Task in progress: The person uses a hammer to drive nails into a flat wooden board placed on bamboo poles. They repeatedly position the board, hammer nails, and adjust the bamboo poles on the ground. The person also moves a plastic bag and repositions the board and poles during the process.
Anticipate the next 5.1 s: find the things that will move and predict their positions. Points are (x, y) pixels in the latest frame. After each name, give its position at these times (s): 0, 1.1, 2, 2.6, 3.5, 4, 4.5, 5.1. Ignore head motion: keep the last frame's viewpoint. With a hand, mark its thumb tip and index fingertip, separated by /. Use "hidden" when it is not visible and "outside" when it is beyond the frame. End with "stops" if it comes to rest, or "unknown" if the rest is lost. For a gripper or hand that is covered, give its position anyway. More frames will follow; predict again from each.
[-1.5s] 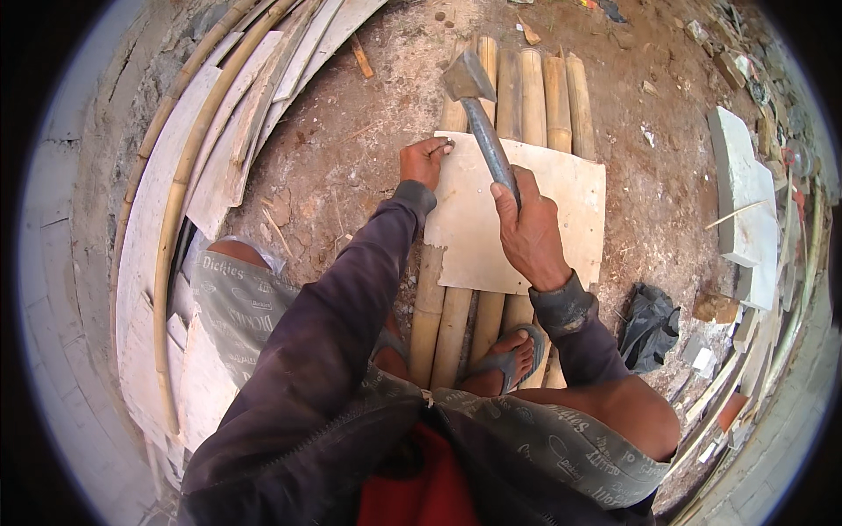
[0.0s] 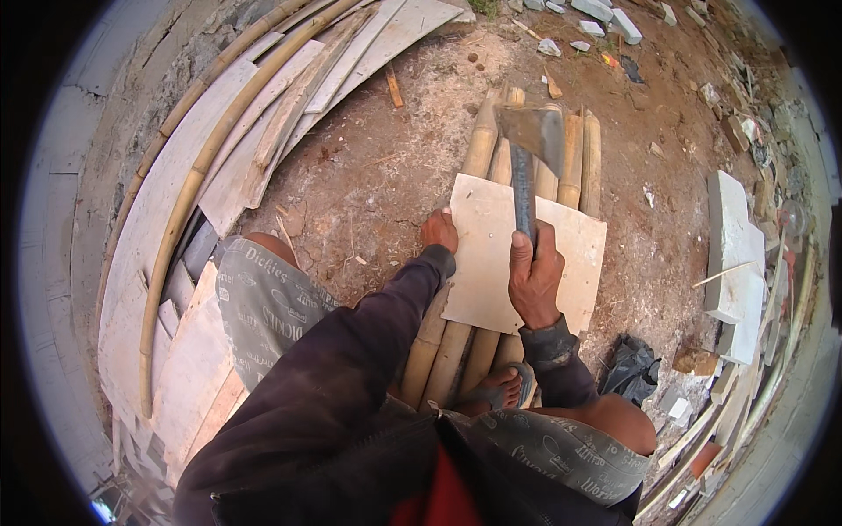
hatchet with metal handle: (524, 178) (486, 208) (507, 282) (507, 282) (507, 282) (505, 272) (503, 268) (511, 270)
small bunch of nails: hidden hidden hidden (499, 182) (605, 331) (442, 227) (426, 244) (442, 235)
left hand: (447, 208)/(445, 217) (443, 211)/(424, 209) (435, 174)/(446, 182) (506, 189)/(506, 186) (596, 338)/(598, 334) (450, 235)/(451, 229) (427, 248)/(430, 242) (444, 243)/(445, 236)
right hand: (518, 246)/(526, 244) (493, 252)/(506, 254) (634, 370)/(636, 372) (619, 380)/(624, 379) (627, 341)/(624, 338) (508, 317)/(519, 301) (503, 323)/(508, 311) (514, 323)/(523, 290)

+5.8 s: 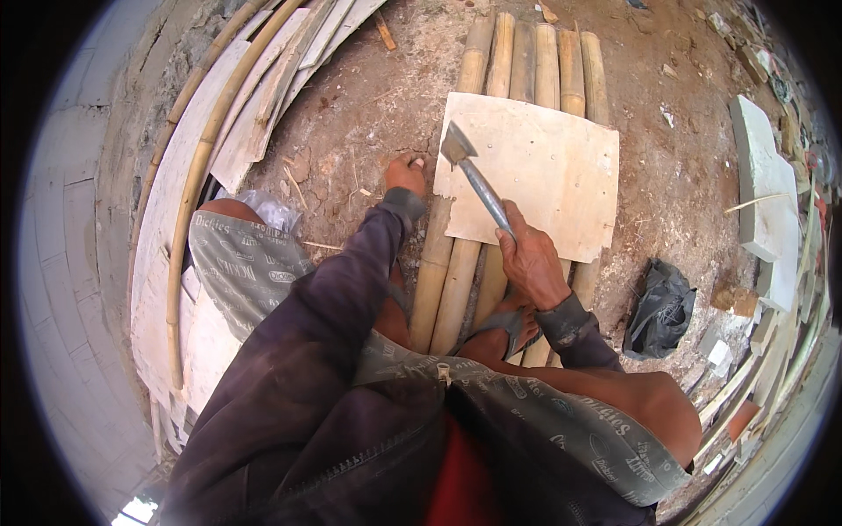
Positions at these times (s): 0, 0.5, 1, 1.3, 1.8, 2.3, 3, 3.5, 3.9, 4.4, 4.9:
hatchet with metal handle: (478, 181) (475, 177) (538, 128) (477, 185) (497, 164) (601, 245) (601, 245) (529, 219) (538, 204) (524, 227) (532, 227)
small bunch of nails: hidden hidden hidden hidden hidden hidden (532, 201) (489, 207) (459, 212) (463, 217) (397, 182)
left hand: (427, 160)/(427, 163) (413, 147)/(427, 170) (407, 145)/(420, 165) (406, 146)/(418, 166) (407, 141)/(414, 161) (420, 127)/(410, 127) (529, 207)/(538, 200) (488, 208)/(491, 204) (469, 218)/(470, 212) (466, 222)/(468, 216) (404, 186)/(406, 181)
right hand: (508, 232)/(516, 200) (508, 221)/(514, 187) (549, 199)/(563, 172) (508, 225)/(513, 196) (514, 226)/(525, 195) (560, 242)/(560, 237) (635, 237)/(636, 234) (519, 254)/(530, 241) (527, 272)/(535, 246) (532, 293)/(538, 264) (539, 285)/(546, 248)

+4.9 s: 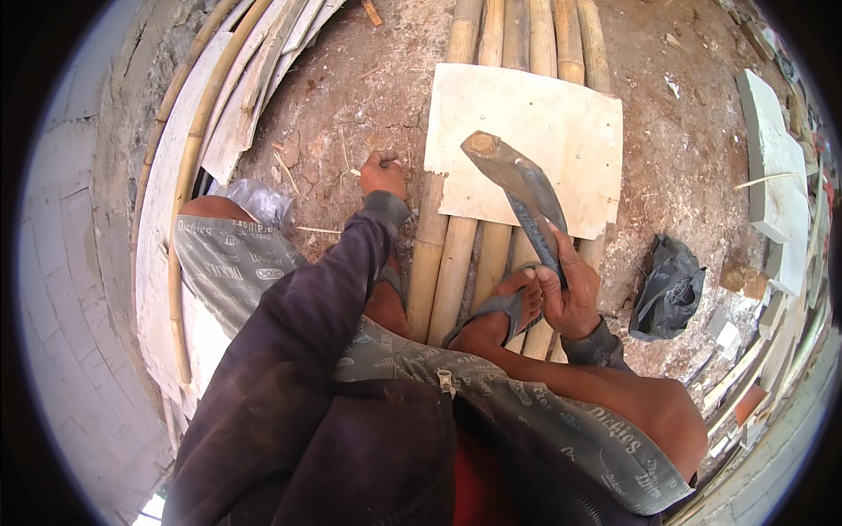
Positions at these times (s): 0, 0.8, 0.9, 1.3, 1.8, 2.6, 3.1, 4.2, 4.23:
hatchet with metal handle: (526, 204) (496, 228) (494, 225) (515, 214) (515, 214) (515, 214) (518, 214) (700, 201) (682, 201)
small bunch of nails: (388, 160) (383, 116) (382, 112) (435, 110) (459, 116) (588, 229) (555, 99) hidden hidden
left hand: (396, 164)/(398, 158) (393, 113)/(391, 108) (393, 110)/(391, 104) (442, 112)/(444, 104) (466, 119)/(471, 112) (590, 236)/(591, 235) (560, 103)/(560, 101) (580, 159)/(588, 149) (570, 152)/(580, 138)
right hand: (538, 265)/(545, 224) (522, 273)/(523, 246) (524, 268)/(520, 252) (640, 267)/(642, 261) (684, 288)/(689, 288) (611, 245)/(606, 244) (530, 266)/(543, 251) (650, 255)/(680, 225) (648, 252)/(676, 223)

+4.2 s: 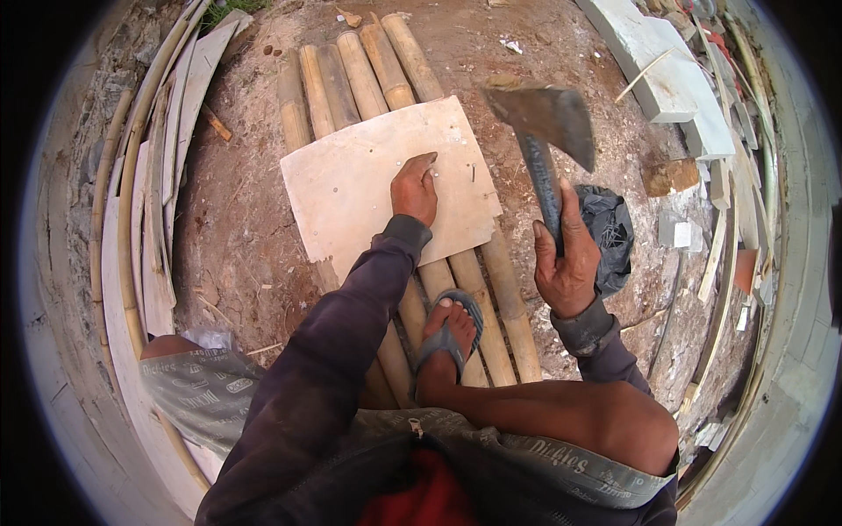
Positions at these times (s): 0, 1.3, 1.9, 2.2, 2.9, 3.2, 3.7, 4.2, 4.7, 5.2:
hatchet with metal handle: (539, 164) (566, 189) (522, 184) (532, 168) (507, 215) (507, 219) (470, 192) (392, 191) (365, 207) (484, 254)
left hand: (429, 173)/(432, 155) (386, 195)/(370, 171) stops
right hand: (534, 231)/(547, 187) (540, 226)/(570, 183) (529, 239)/(544, 217) (545, 217)/(556, 195) (520, 248)/(534, 229) (522, 253)/(530, 232) (491, 228)/(503, 212) (431, 235)/(428, 211) (404, 238)/(405, 216) (472, 305)/(484, 309)

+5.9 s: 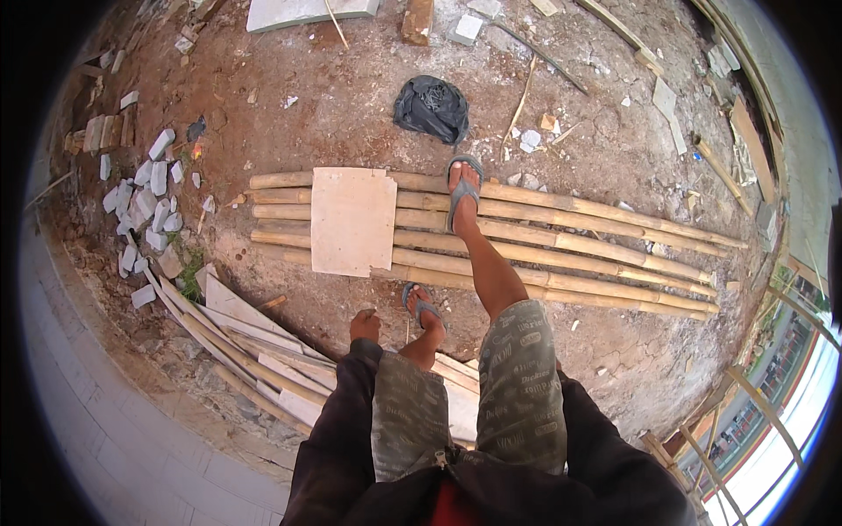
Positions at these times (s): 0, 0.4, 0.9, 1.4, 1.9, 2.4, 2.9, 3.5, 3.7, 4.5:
hatchet with metal handle: hidden hidden (569, 262) (570, 178) (607, 115) (655, 168) (735, 147) (738, 244) (716, 261) (677, 309)
black plastic bag: (432, 109) (432, 109) (422, 113) (456, 84) (620, 84) (664, 144) (734, 130) (733, 173) (730, 168) (717, 186)
left hand: (375, 315)/(373, 310) (411, 200)/(399, 205) (422, 163)/(419, 166) (431, 120)/(430, 124) (588, 139)/(585, 132) (631, 65)/(627, 61) (720, 134)/(724, 134) (735, 167)/(735, 169) (734, 170)/(730, 166) (726, 175)/(724, 183)
right hand: (528, 337)/(539, 337) (517, 268)/(526, 271) (566, 283)/(570, 290) (557, 192)/(560, 203) (590, 112)/(585, 118) (641, 162)/(640, 167) (738, 141)/(731, 140) (743, 233)/(737, 234) (723, 251)/(714, 253) (680, 294)/(674, 302)

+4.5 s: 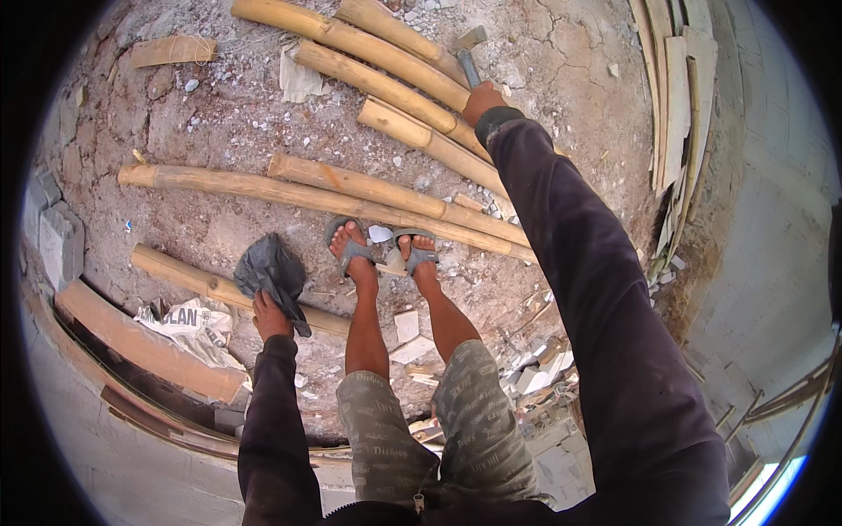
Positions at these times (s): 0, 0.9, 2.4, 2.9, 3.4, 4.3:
hatchet with metal handle: (470, 63) (437, 103) (442, 272) (484, 227) (482, 180) (440, 240)
greyish bamboo pole: (414, 42) (541, 161) (513, 149) (539, 166) (493, 136) (521, 153)
long yellow bamboo pole: (395, 60) (529, 175) (499, 164) (527, 182) (480, 152) (508, 169)
dark-ringed bamboo pole: (395, 92) (518, 190) (486, 179) (524, 199) (468, 169) (497, 184)
pale bamboo pole: (434, 145) (503, 206) (450, 200) stops
left hand: (278, 315)/(264, 294) (371, 58)/(349, 38) (354, 79)/(337, 54) (348, 90)/(332, 53) (360, 94)/(343, 55) (356, 89)/(342, 51)
right hand: (467, 104)/(482, 92) (427, 154)/(435, 149) (443, 269)/(442, 272) (458, 258)/(471, 261) (459, 224)/(471, 223) (431, 272)/(438, 283)

